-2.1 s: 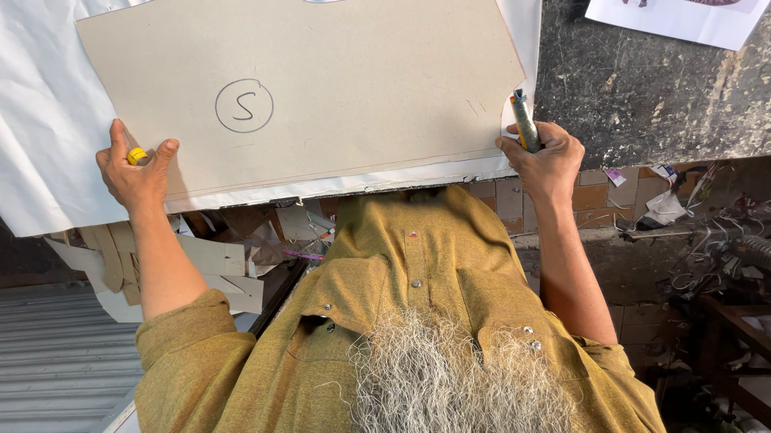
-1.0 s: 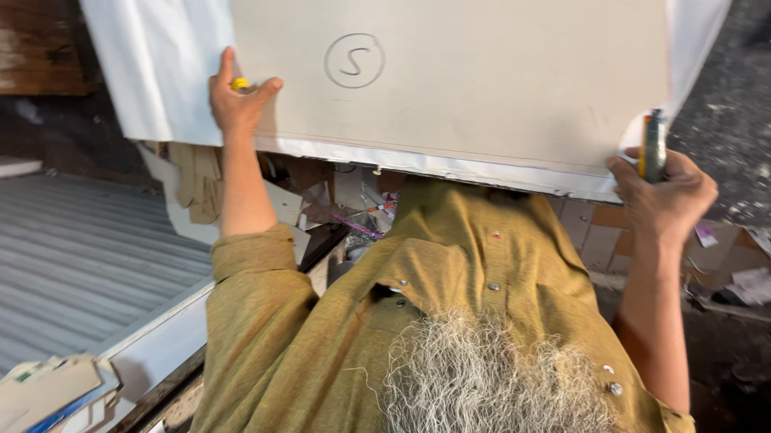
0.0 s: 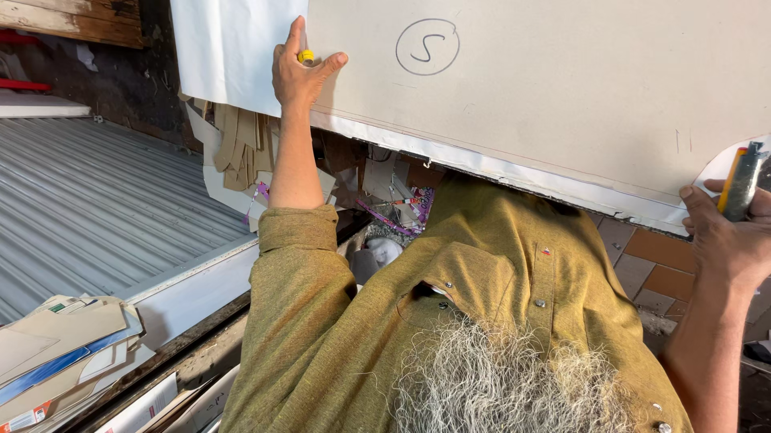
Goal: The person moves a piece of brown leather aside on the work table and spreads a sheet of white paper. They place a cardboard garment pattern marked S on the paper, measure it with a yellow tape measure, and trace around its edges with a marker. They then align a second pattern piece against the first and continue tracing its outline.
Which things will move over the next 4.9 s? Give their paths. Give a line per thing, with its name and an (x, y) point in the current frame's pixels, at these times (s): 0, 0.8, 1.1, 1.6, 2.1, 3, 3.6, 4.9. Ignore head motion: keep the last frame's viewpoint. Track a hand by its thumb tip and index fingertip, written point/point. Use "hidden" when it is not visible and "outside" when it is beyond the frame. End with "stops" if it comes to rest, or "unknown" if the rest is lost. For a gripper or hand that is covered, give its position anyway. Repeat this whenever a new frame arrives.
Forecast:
cardboard garment pattern marked S: (512, 63) (495, 55) (496, 53) (499, 50) (504, 61) stops
yellow tape measure: (306, 57) (305, 58) (306, 58) (310, 55) (319, 118) (630, 179) (690, 141) (683, 120)
marker and yellow pencil bunch: (741, 180) (736, 180) (735, 178) (752, 175) (643, 225) (646, 278) (691, 263) (651, 257)
left hand: (358, 55)/(299, 9) (352, 65)/(300, 16) (354, 63)/(301, 20) (351, 64)/(299, 23) (332, 113)/(351, 105) (653, 104)/(661, 77) (742, 11)/(736, 6) outside
right hand: (688, 189)/(709, 190) (692, 189)/(713, 186) (691, 189)/(711, 185) (711, 183)/(725, 180) (605, 214)/(606, 210) (614, 257)/(606, 260) (660, 246)/(647, 246) (631, 241)/(620, 245)

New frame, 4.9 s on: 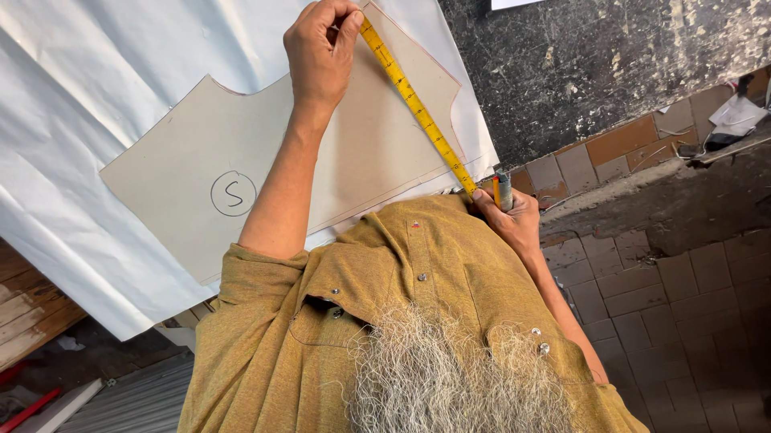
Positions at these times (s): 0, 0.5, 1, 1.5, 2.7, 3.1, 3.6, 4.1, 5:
yellow tape measure: (417, 106) (416, 113) (422, 119) (424, 120) (422, 121) (423, 120) (425, 119) (424, 119) (420, 106)
marker and yellow pencil bunch: (502, 191) (495, 199) (493, 200) (491, 201) (490, 201) (491, 201) (493, 202) (493, 200) (506, 201)
left hand: (359, 8)/(356, 13) (420, 113)/(385, 54) (421, 111)/(390, 54) (424, 115)/(394, 58) unknown
right hand: (479, 192)/(479, 199) (473, 198)/(471, 200) (472, 199)/(471, 203) (471, 201)/(470, 206) (471, 202)/(470, 207) (471, 202)/(470, 207) (471, 202)/(471, 206) (471, 199)/(471, 204) (487, 196)/(499, 195)

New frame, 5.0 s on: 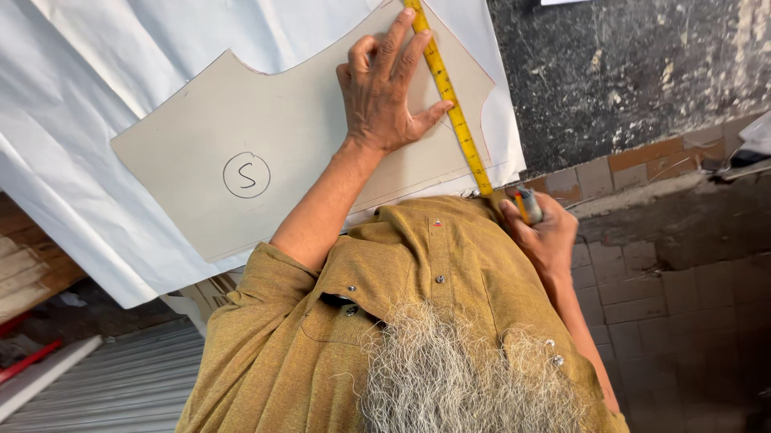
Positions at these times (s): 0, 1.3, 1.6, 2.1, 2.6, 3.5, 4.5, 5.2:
marker and yellow pencil bunch: (526, 206) outside outside outside (554, 3) (553, 135) (530, 138) (491, 43)
left hand: (452, 105)/(426, 34) (461, 107)/(433, 29) (461, 108)/(433, 31) (461, 108)/(432, 31) (459, 104)/(429, 24) (461, 101)/(432, 49) (464, 111)/(451, 36) (464, 99)/(451, 34)
right hand: (507, 199)/(520, 198) outside outside outside outside (538, 120)/(550, 96) (507, 121)/(508, 100) (470, 31)/(468, 18)

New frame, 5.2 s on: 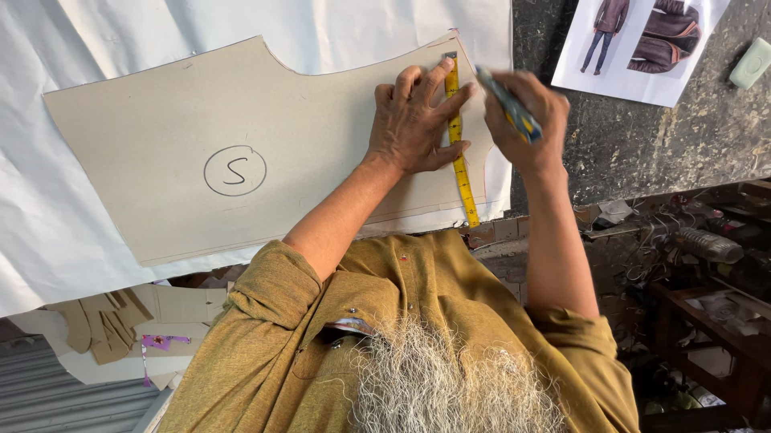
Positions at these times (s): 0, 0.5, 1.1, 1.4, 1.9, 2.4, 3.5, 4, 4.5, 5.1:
yellow tape measure: (458, 144) (458, 151) (299, 217) (220, 239) (141, 258) (132, 262) (132, 263) (151, 268) hidden hidden
marker and yellow pencil bunch: (508, 105) (501, 141) (500, 133) (508, 134) (508, 137) (508, 133) (512, 131) (510, 131) (511, 130) (328, 49)
left hand: (467, 143)/(470, 87) (465, 134)/(450, 102) (219, 165)/(213, 161) (142, 194)/(96, 173) (158, 203)/(102, 166) (158, 203)/(101, 162) (158, 203)/(98, 165) (166, 181)/(138, 160) (302, 116)/(274, 76) (299, 118)/(278, 81)
right hand: (493, 90)/(494, 79) (487, 130)/(493, 112) (470, 128)/(490, 116) (471, 126)/(498, 110) (466, 130)/(499, 112) (466, 133)/(497, 112) (467, 133)/(504, 106) (468, 135)/(503, 106) (467, 126)/(508, 102) (302, 39)/(304, 20)

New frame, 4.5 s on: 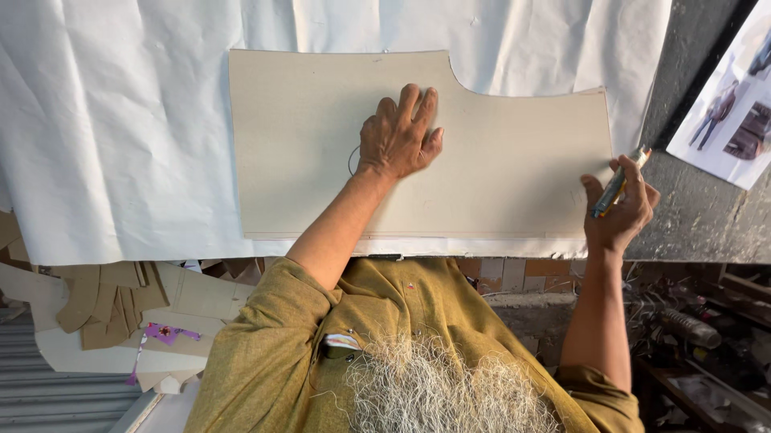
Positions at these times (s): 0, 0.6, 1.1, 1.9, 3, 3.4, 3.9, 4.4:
marker and yellow pencil bunch: (619, 183) (496, 81) (484, 74) (659, 94) (609, 192) stops
left hand: (437, 132)/(430, 91) (432, 132)/(428, 96) (430, 134)/(426, 96) (424, 133)/(429, 90) (262, 155)/(239, 127) (260, 156)/(238, 126) (264, 155)/(243, 132) (260, 153)/(242, 118)
right hand: (578, 173)/(619, 160) (480, 66)/(478, 52) (464, 69)/(467, 54) (645, 97)/(642, 83) (568, 206)/(608, 176) (570, 194)/(608, 169) (564, 192)/(611, 171) (563, 191)/(611, 171)

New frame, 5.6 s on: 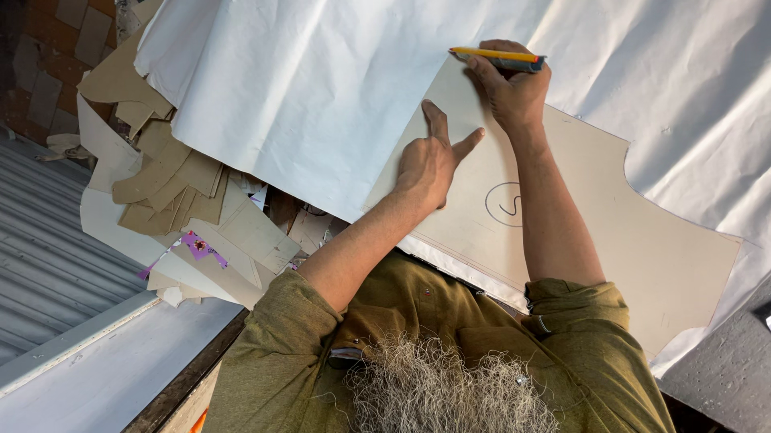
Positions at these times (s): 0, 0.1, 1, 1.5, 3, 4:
yellow tape measure: hidden hidden hidden (435, 179) (509, 295) (541, 337)
marker and yellow pencil bunch: (499, 58) (500, 58) (678, 186) (458, 198) (574, 333) (642, 418)
left hand: (437, 206)/(478, 124) (435, 208)/(478, 124) (431, 201)/(474, 114) (456, 184)/(467, 177) (476, 297)/(467, 284) (470, 289)/(459, 283)
right hand: (472, 58)/(481, 48) (478, 58)/(484, 50) (653, 179)/(665, 188) (421, 212)/(426, 215) (553, 324)/(549, 322) (624, 399)/(624, 400)

